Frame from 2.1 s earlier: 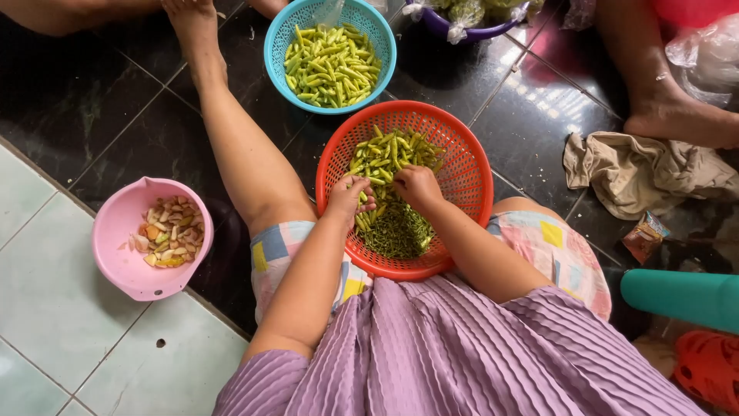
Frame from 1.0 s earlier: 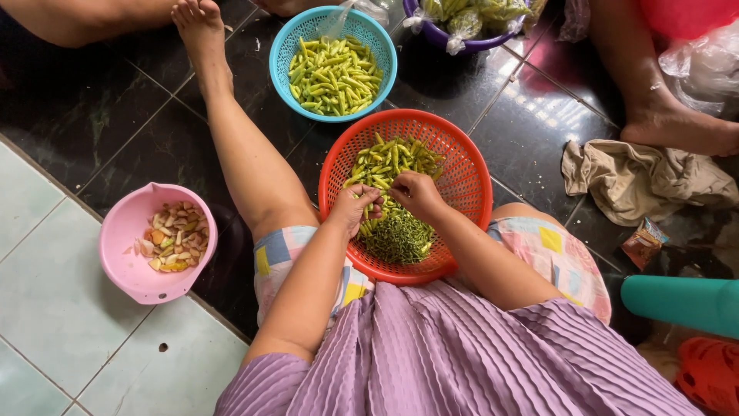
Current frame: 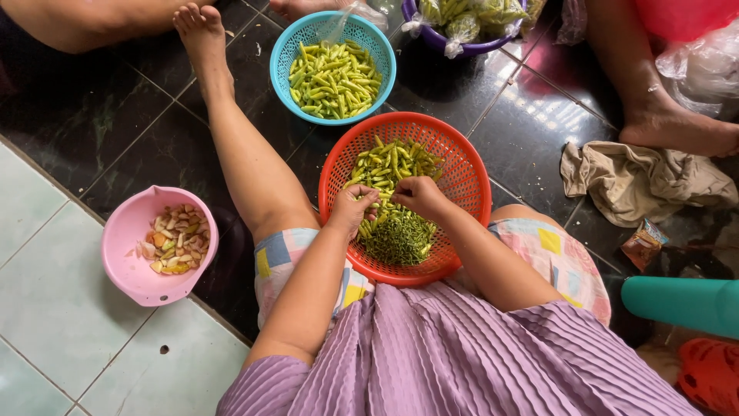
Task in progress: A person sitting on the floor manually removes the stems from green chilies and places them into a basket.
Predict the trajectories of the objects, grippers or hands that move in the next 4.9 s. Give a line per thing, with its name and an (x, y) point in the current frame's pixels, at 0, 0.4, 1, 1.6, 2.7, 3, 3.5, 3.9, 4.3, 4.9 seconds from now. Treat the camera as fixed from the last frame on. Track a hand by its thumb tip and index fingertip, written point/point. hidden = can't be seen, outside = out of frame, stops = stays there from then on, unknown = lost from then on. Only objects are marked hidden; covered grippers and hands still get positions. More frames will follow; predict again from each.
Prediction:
blue plastic basket of green chilies: (333, 68) (333, 68) (333, 68) (333, 68) (333, 68) (339, 68) (343, 72) (392, 55) (516, 116) (517, 139)
left hand: (378, 192)/(376, 192) (355, 181)/(356, 182) (269, 46)/(293, 50) (371, 197)/(362, 194) (349, 135)/(328, 119) (325, 104)/(294, 115) (326, 112)/(313, 114) (354, 97)/(343, 94) (471, 129)/(459, 125) (527, 141)/(511, 143)
right hand: (393, 198)/(397, 200) (396, 242)/(392, 235) (406, 204)/(400, 193) (433, 203)/(434, 192) (421, 208)/(431, 208) (427, 211)/(431, 209) (423, 217)/(427, 216) (422, 216)/(425, 217) (423, 215)/(424, 212) (413, 209)/(424, 209)

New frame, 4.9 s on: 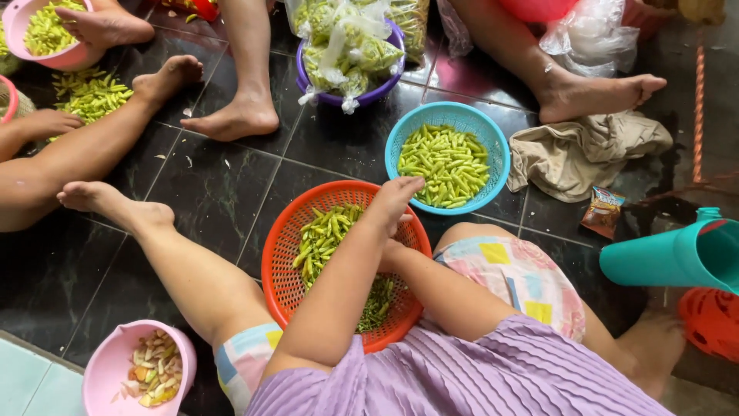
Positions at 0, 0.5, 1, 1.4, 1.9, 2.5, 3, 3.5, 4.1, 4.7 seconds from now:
handful of green chilies: hidden hidden hidden (340, 278) (336, 277) (323, 282) (336, 285) (336, 285) (324, 283) (330, 284)
left hand: (425, 177)/(419, 178) (273, 264)/(267, 259) (310, 270)/(305, 262) (345, 279)/(344, 272) (342, 275)/(341, 270) (324, 268)/(328, 268) (350, 285)/(348, 281) (348, 284)/(345, 284) (322, 267)/(331, 269) (343, 277)/(341, 272)
right hand: (361, 265)/(372, 261) (394, 209)/(398, 207) (367, 248)/(366, 244) (345, 280)/(346, 278) (343, 271)/(347, 273) (364, 266)/(362, 265) (349, 283)/(353, 283) (346, 276)/(351, 277) (363, 267)/(379, 263) (343, 276)/(348, 277)

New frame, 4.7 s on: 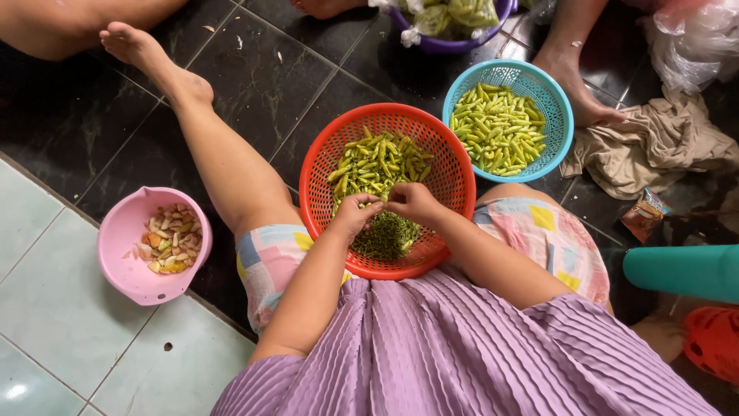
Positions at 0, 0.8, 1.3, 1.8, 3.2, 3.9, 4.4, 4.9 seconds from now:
left hand: (383, 204)/(381, 200) (385, 204)/(381, 206) (375, 195)/(373, 196) (384, 206)/(383, 204) (370, 194)/(369, 193) (373, 193)/(370, 191) stops
right hand: (387, 203)/(391, 205) (390, 190)/(396, 193) (410, 207)/(419, 209) (397, 209)/(398, 210) (384, 188)/(388, 180) (387, 173)/(387, 171) (381, 189)/(382, 189) (381, 194)/(385, 193)

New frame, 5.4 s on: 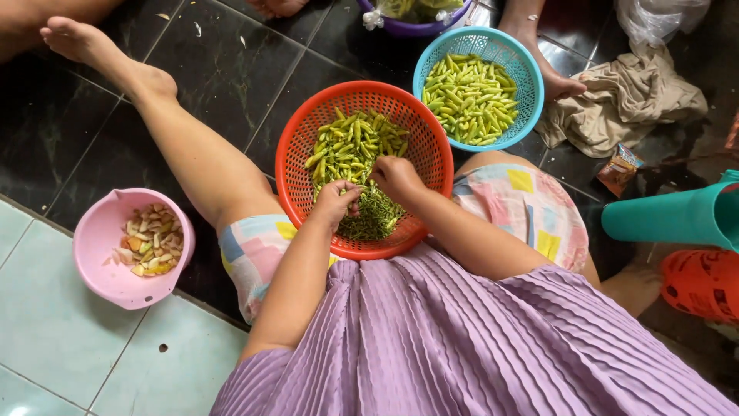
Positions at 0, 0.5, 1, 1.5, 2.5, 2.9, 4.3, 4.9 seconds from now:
handful of green chilies: (349, 202) (344, 203) (358, 217) (360, 213) (356, 210) (356, 212) (339, 206) (346, 206)
left hand: (360, 189)/(360, 189) (350, 186)/(353, 178) (377, 207)/(374, 204) (375, 207)/(371, 207) (340, 173)/(370, 198) (360, 180)/(369, 199) (346, 191)/(348, 185) (357, 184)/(356, 185)
right hand: (371, 175)/(378, 175) (398, 229)/(400, 221) (385, 206)/(387, 206) (377, 193)/(388, 197) (373, 191)/(370, 191) (366, 193)/(361, 187) (369, 139)/(366, 132) (367, 186)/(367, 180)

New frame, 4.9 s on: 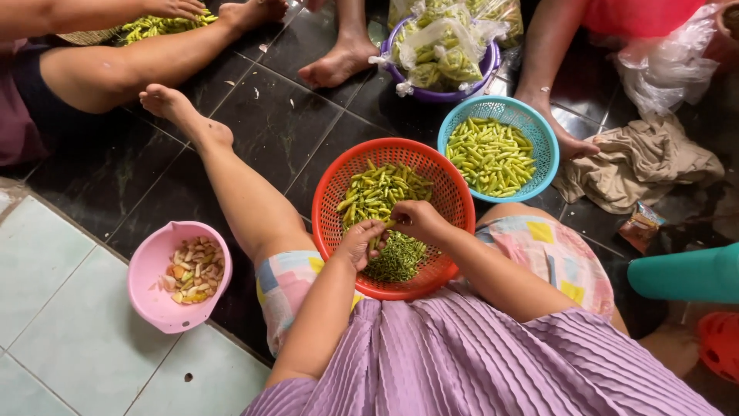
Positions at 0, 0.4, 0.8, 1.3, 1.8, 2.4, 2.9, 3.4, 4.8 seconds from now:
handful of green chilies: (373, 244) (372, 241) (372, 240) (367, 236) (370, 242) (371, 243) (379, 237) (381, 235) (416, 172)
left hand: (384, 224)/(383, 225) (383, 222)/(381, 224) (381, 221)/(378, 223) (366, 221)/(368, 219) (375, 228)/(376, 224) (382, 231)/(383, 228) (396, 236)/(391, 228) (396, 236)/(392, 230) (415, 155)/(421, 158)
right hand: (394, 226)/(394, 220) (395, 220)/(397, 220) (398, 211)/(401, 215) (411, 214)/(407, 212) (411, 217)/(405, 216) (406, 214)/(402, 210) (388, 222)/(393, 225) (388, 223)/(394, 225) (399, 244)/(400, 237)

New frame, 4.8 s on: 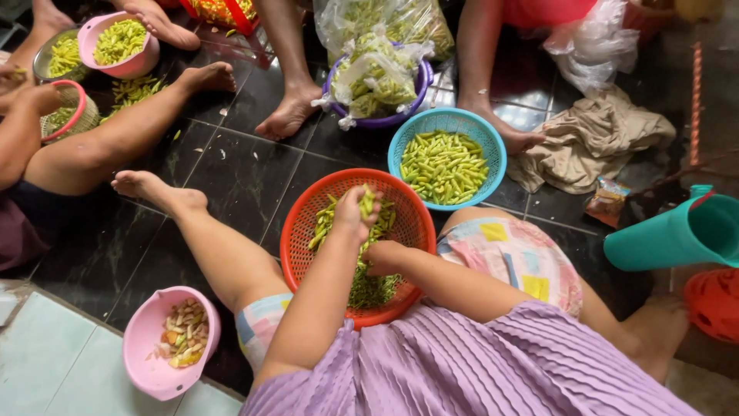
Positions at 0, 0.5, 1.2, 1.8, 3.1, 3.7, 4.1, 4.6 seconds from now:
left hand: (362, 188)/(368, 189) (345, 143)/(372, 139) (321, 251)/(325, 244) (330, 254)/(327, 250) (348, 255)/(349, 257) (347, 256)/(345, 259) (348, 258)/(345, 257) (330, 257)/(333, 253)
right hand: (369, 274)/(370, 266) (363, 260)/(353, 241) (360, 227)/(361, 224) (352, 240)/(336, 212) (345, 262)/(349, 260) (351, 255)/(352, 255) (350, 249)/(358, 255) (373, 228)/(373, 230)

